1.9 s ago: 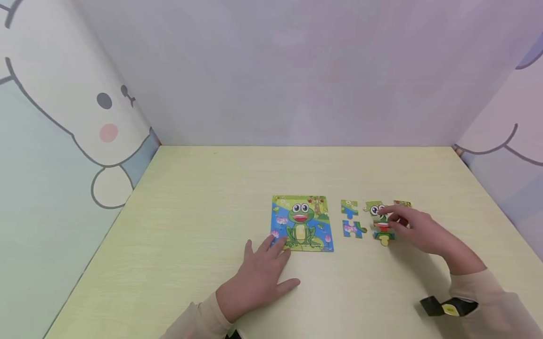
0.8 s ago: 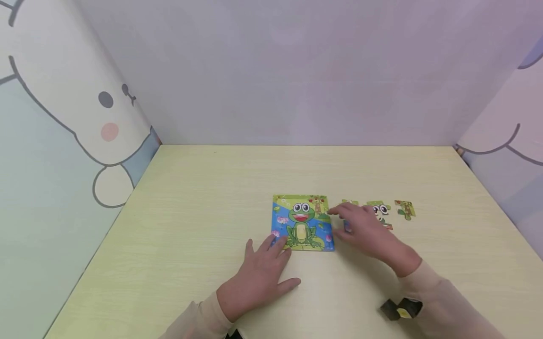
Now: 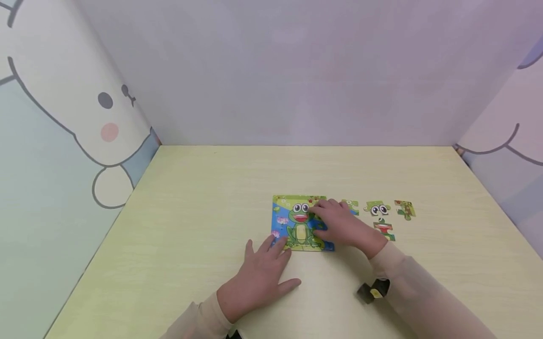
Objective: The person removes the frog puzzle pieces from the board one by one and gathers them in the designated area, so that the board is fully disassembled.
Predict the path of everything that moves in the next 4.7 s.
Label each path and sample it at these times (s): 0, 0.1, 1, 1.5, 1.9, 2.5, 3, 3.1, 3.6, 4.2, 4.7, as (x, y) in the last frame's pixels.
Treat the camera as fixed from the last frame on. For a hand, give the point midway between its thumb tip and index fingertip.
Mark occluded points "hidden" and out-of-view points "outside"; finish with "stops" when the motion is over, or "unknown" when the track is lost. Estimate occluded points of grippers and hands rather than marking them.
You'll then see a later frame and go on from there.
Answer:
blue and green puzzle edge piece: (319, 223) (319, 224) (322, 221) (322, 221) (322, 221) (321, 220) (352, 211) (367, 212) (410, 230) stops
left hand: (296, 271) (296, 271) (296, 271) (295, 270) (299, 272) (320, 277) (321, 277) (321, 277) (317, 276) (299, 279) (281, 269)
right hand: (312, 224) (311, 225) (314, 220) (315, 218) (316, 218) (319, 217) (356, 208) (370, 209) (412, 224) (411, 214) (352, 217)

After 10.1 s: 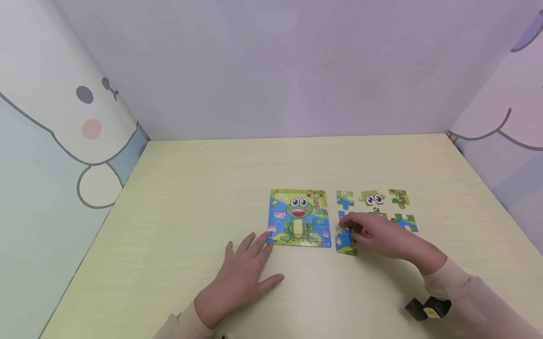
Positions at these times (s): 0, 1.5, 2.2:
right hand: (346, 233) (297, 235) (296, 230)

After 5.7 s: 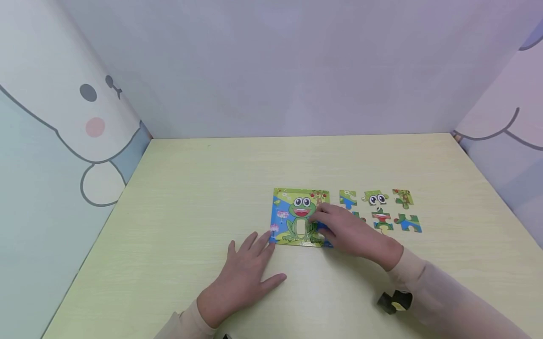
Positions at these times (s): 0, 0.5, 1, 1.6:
frog leg and pond corner puzzle piece: (322, 234) (332, 234) (388, 236) (422, 252)
right hand: (315, 231) (328, 228) (384, 229) (422, 248)

